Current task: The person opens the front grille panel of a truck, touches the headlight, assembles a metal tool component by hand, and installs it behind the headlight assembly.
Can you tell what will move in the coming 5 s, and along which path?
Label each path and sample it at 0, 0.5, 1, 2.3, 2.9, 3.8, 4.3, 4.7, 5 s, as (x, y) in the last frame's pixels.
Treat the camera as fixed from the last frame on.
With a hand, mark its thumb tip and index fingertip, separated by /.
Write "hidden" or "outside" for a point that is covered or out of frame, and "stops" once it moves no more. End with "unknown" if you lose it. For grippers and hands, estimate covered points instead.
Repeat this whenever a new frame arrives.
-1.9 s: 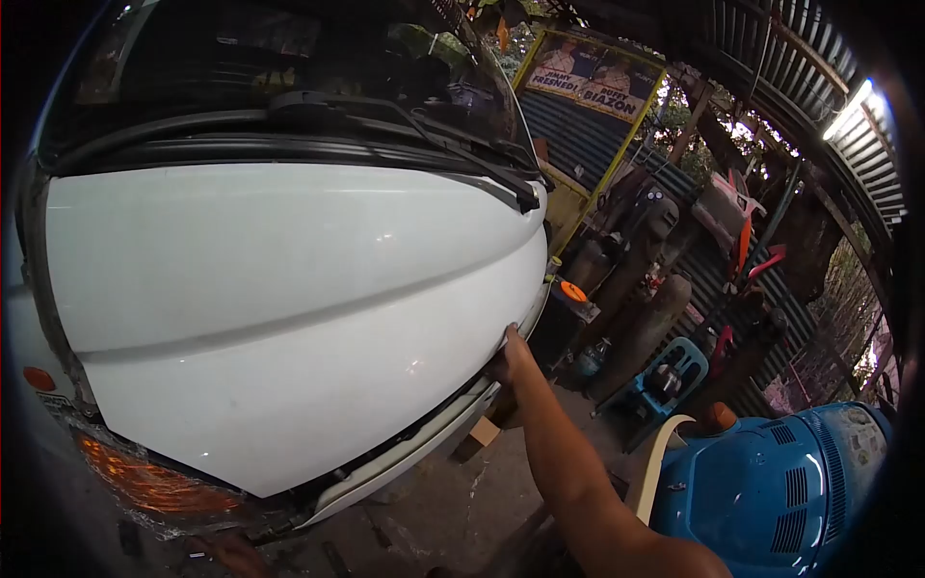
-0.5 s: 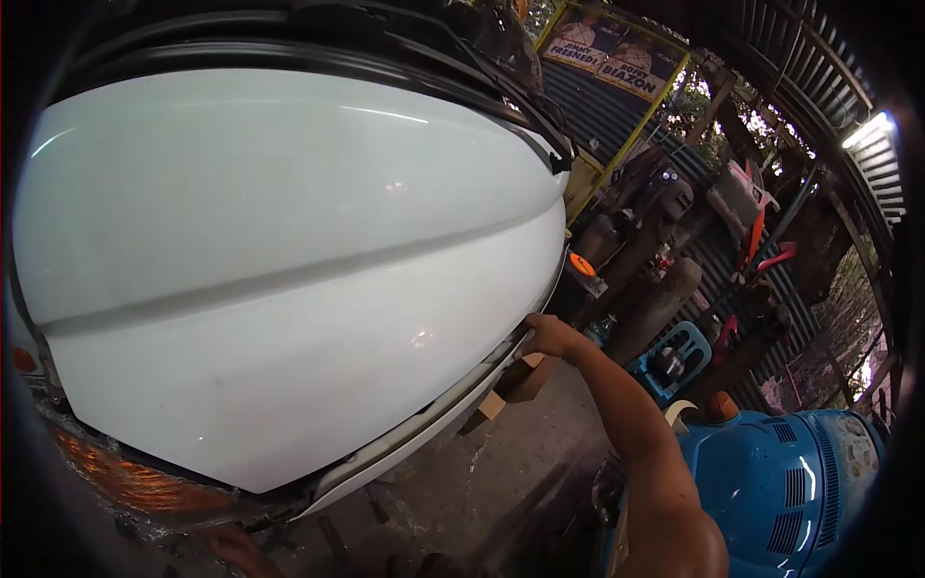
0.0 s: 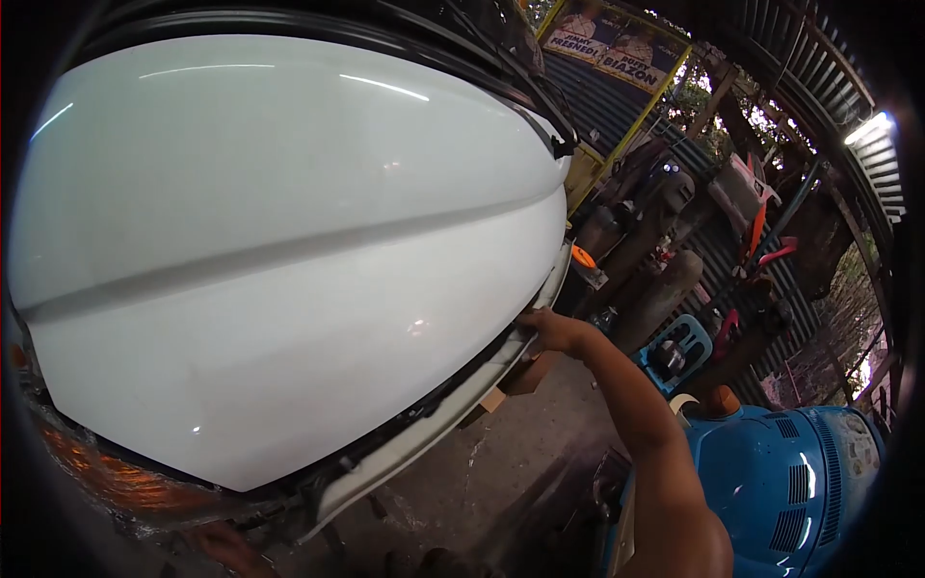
white front grille panel: (462, 402) (459, 436) (433, 426) (458, 474) stops
plastic-wrapped headlight: (137, 484) (130, 466) (136, 447) (142, 457) (158, 480) (159, 474) (156, 473) (159, 475) (163, 479)
left hand: (197, 525)/(199, 520) (193, 525)/(177, 514) (183, 525)/(158, 502) (185, 525)/(163, 503) (186, 528)/(158, 506) (188, 524)/(165, 506) (185, 523)/(163, 505) (186, 528)/(172, 511) (226, 528)/(207, 498)
right hand: (525, 359)/(513, 321) (527, 387)/(518, 368) (510, 404)/(515, 390) (476, 475)/(456, 449) (298, 523)/(272, 463) (288, 508)/(264, 456) stops

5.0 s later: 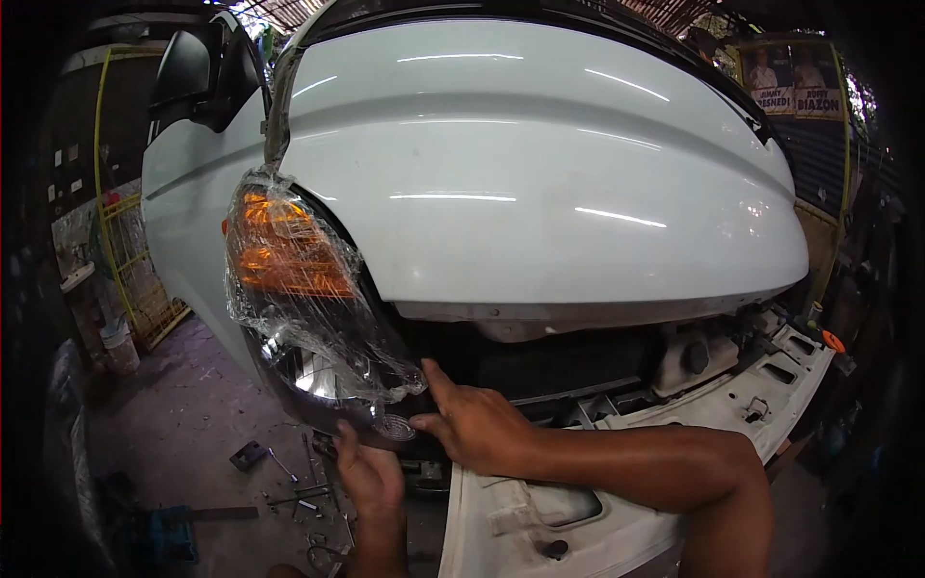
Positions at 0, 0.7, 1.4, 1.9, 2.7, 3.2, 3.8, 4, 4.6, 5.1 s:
white front grille panel: (650, 460) (650, 460) (650, 460) (650, 460) (664, 478) (654, 476) (634, 415) (628, 412) (605, 407) (612, 403)
right hand: (420, 424)/(435, 360) (421, 425)/(436, 359) (424, 429)/(434, 361) (573, 514)/(540, 417) (647, 543)/(651, 514) (645, 515)/(671, 457) (648, 405)/(656, 383) (643, 390)/(667, 379) stops

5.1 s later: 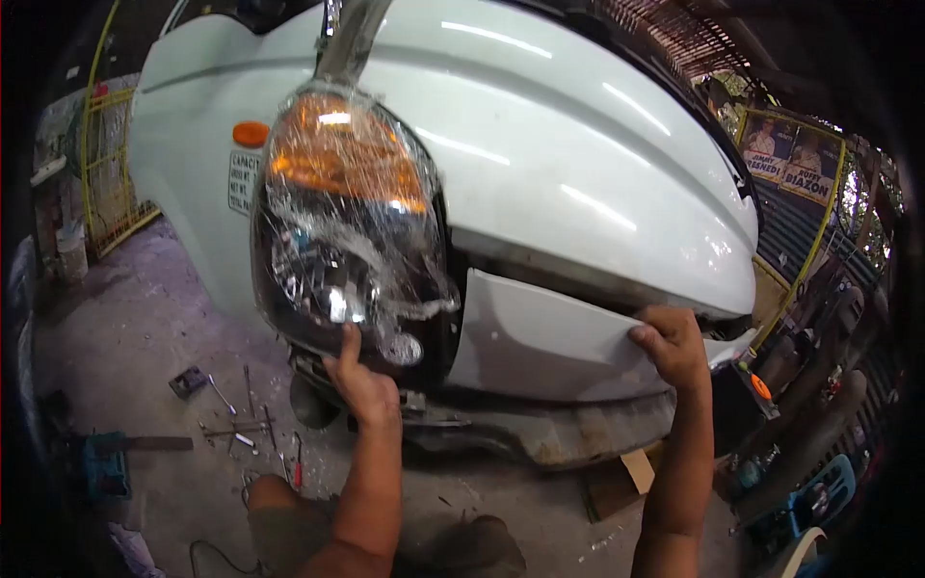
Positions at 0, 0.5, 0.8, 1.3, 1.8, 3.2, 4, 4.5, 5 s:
white front grille panel: (596, 350) (604, 350) (605, 353) (608, 365) (625, 386) (629, 428) stops
plastic-wrapped headlight: (351, 231) (344, 237) (343, 232) (352, 229) (347, 230) (321, 230) (330, 232) stops
left hand: (350, 326)/(341, 320) (350, 326)/(336, 315) (353, 327)/(332, 316) (352, 328)/(333, 322) (351, 326)/(346, 314) (347, 324)/(329, 328) (350, 327)/(311, 334) stops
right hand: (629, 333)/(642, 333) (632, 339)/(638, 329) (631, 342)/(634, 324) (634, 355)/(637, 341) (636, 399)/(644, 372) (610, 490)/(623, 460) (623, 496)/(631, 460) (619, 497)/(625, 463) (620, 496)/(625, 465)

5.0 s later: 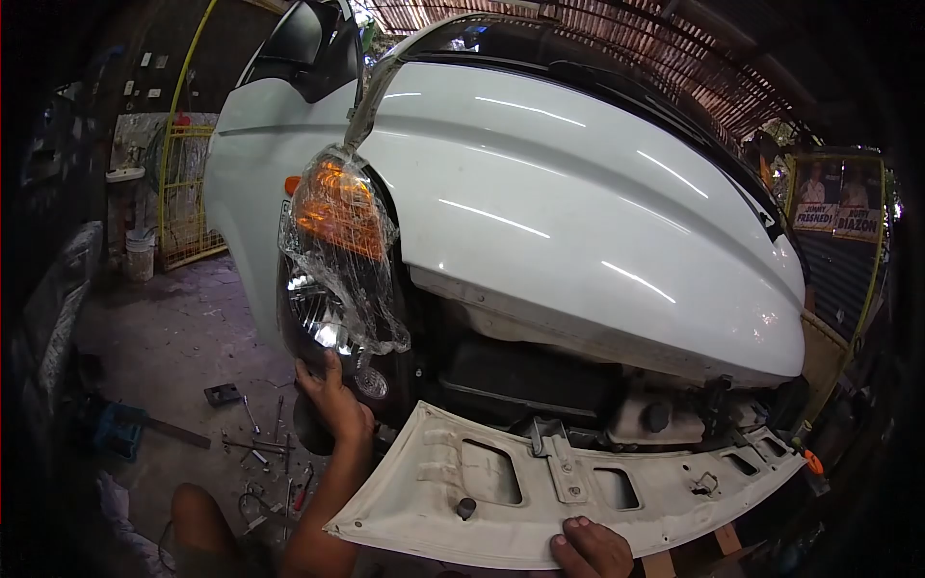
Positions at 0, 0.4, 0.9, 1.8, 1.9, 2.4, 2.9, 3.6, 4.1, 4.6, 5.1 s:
white front grille panel: (578, 499) (578, 505) (582, 508) (570, 516) (570, 516) (514, 511) (445, 469) stops
plastic-wrapped headlight: (340, 277) (343, 275) (343, 277) (339, 276) (340, 277) (356, 297) stops
white power strip with cord: hidden hidden hidden hidden hidden hidden (195, 491) (250, 519) (263, 524) (272, 524) (249, 520)
left hand: (328, 351)/(304, 358) (329, 351)/(304, 357) (327, 351)/(305, 353) (343, 374)/(305, 354) (343, 378)/(304, 355) (269, 389)/(251, 359) unknown
right hand: (538, 571)/(559, 538) (537, 572)/(562, 543) (541, 572)/(566, 546) outside outside outside/(412, 535) outside outside outside outside outside

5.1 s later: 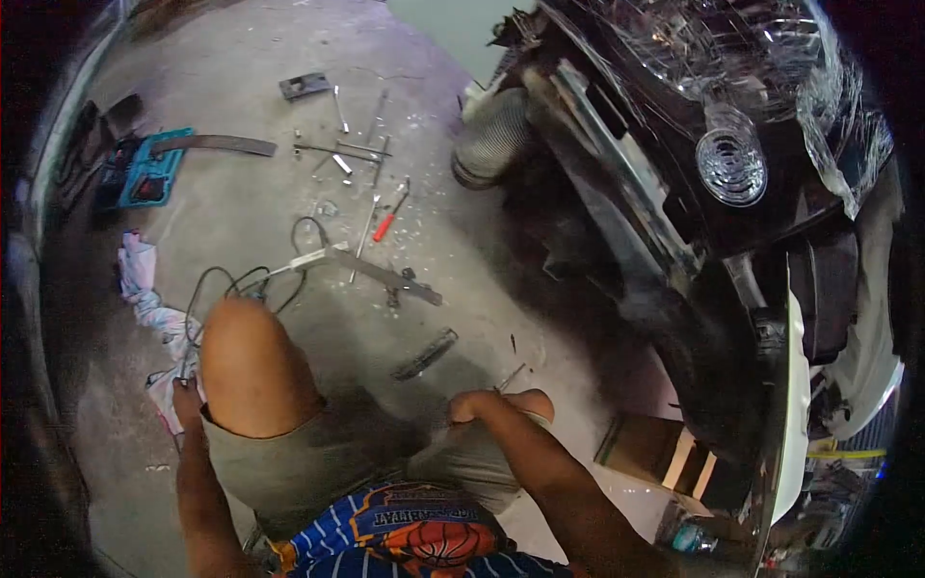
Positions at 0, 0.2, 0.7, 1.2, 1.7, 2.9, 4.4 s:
white power strip with cord: (306, 259) (306, 259) (306, 259) (306, 259) (306, 259) (335, 250) (259, 217)
flat metal file: (386, 276) (386, 276) (386, 276) (386, 276) (386, 276) (386, 276) (394, 253)
metal socket driver tool: (452, 403) (452, 402) (453, 401) (401, 375) (401, 375) (391, 364) (454, 537)
left hand: (190, 375)/(185, 386) (191, 378)/(187, 387) (194, 391)/(190, 393) (197, 416)/(195, 414) (172, 384)/(171, 377) (315, 255)/(327, 233) (351, 263)/(353, 248)
right hand: (451, 421)/(450, 409) (452, 420)/(452, 411) (452, 413)/(450, 401) (402, 387)/(403, 371) (396, 385)/(397, 370) (393, 369)/(391, 368) (459, 555)/(465, 545)

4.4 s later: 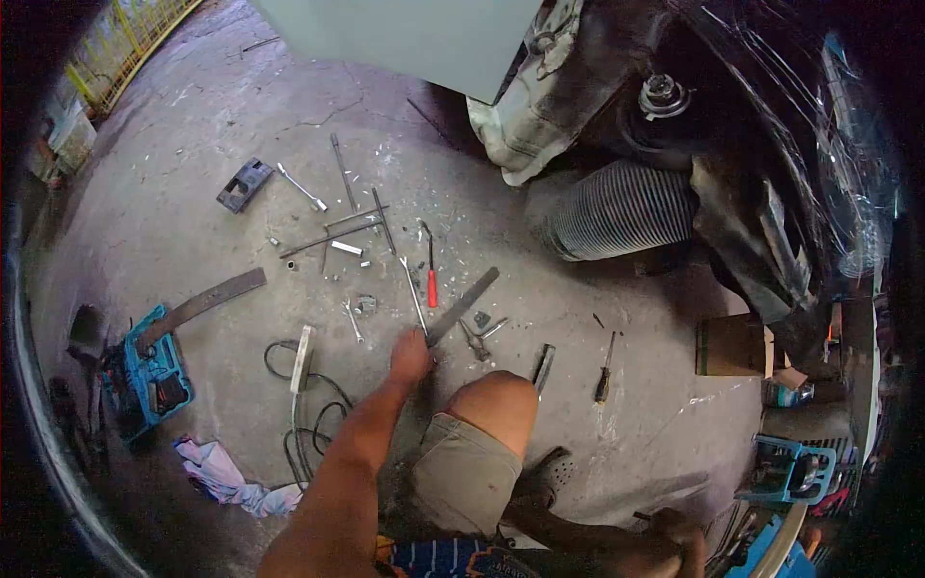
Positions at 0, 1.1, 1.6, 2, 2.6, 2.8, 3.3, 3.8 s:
flat metal file: (460, 309) (344, 321) stops
metal socket driver tool: (646, 517) (650, 514) (649, 518) (657, 489) (653, 492) (654, 495) (658, 488) (651, 503)
small metal bolt: hidden hidden hidden hidden (363, 341) (381, 337) (423, 319) (446, 330)
left hand: (430, 349)/(421, 334) (423, 292)/(423, 275) (410, 302)/(404, 301) (360, 358)/(365, 363) (370, 342)/(371, 344) (375, 330)/(379, 330) (411, 319)/(417, 310) (432, 328)/(437, 318)
right hand: (657, 528)/(656, 518) (655, 526)/(655, 518) (654, 519)/(653, 513) (661, 507)/(659, 502) (662, 503)/(660, 499) (661, 508)/(659, 503) (665, 500)/(663, 496) (661, 511)/(660, 510)

